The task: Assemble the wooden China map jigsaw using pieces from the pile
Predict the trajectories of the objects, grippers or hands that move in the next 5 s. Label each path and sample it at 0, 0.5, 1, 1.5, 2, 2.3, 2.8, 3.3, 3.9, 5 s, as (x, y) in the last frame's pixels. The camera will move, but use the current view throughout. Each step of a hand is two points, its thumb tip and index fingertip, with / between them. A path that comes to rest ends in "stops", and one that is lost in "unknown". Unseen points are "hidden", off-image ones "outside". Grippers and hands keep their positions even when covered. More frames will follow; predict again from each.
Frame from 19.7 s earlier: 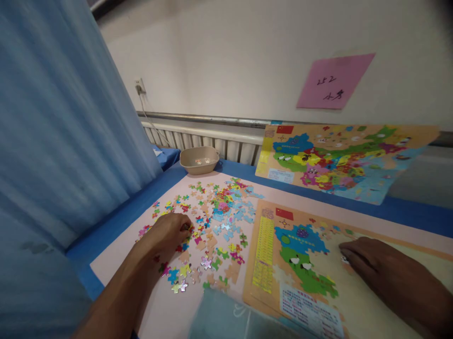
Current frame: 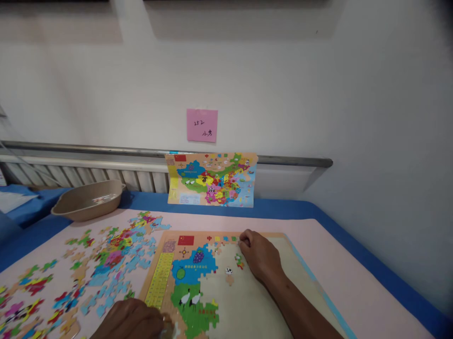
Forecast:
small pale jigsaw piece: hidden hidden hidden (155, 322) (154, 321) (154, 322) (156, 319) (162, 310) (199, 256) (210, 244)

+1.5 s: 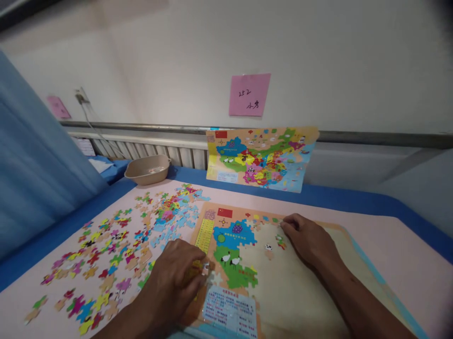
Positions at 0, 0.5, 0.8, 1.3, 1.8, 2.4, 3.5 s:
small pale jigsaw piece: (206, 268) (204, 268) (205, 268) (205, 267) (212, 262) (241, 229) (251, 221)
left hand: (198, 268)/(205, 261) (198, 266)/(204, 260) (201, 265)/(205, 262) (201, 266)/(205, 263) (208, 262)/(211, 256) (235, 231)/(239, 227) (247, 223)/(251, 221)

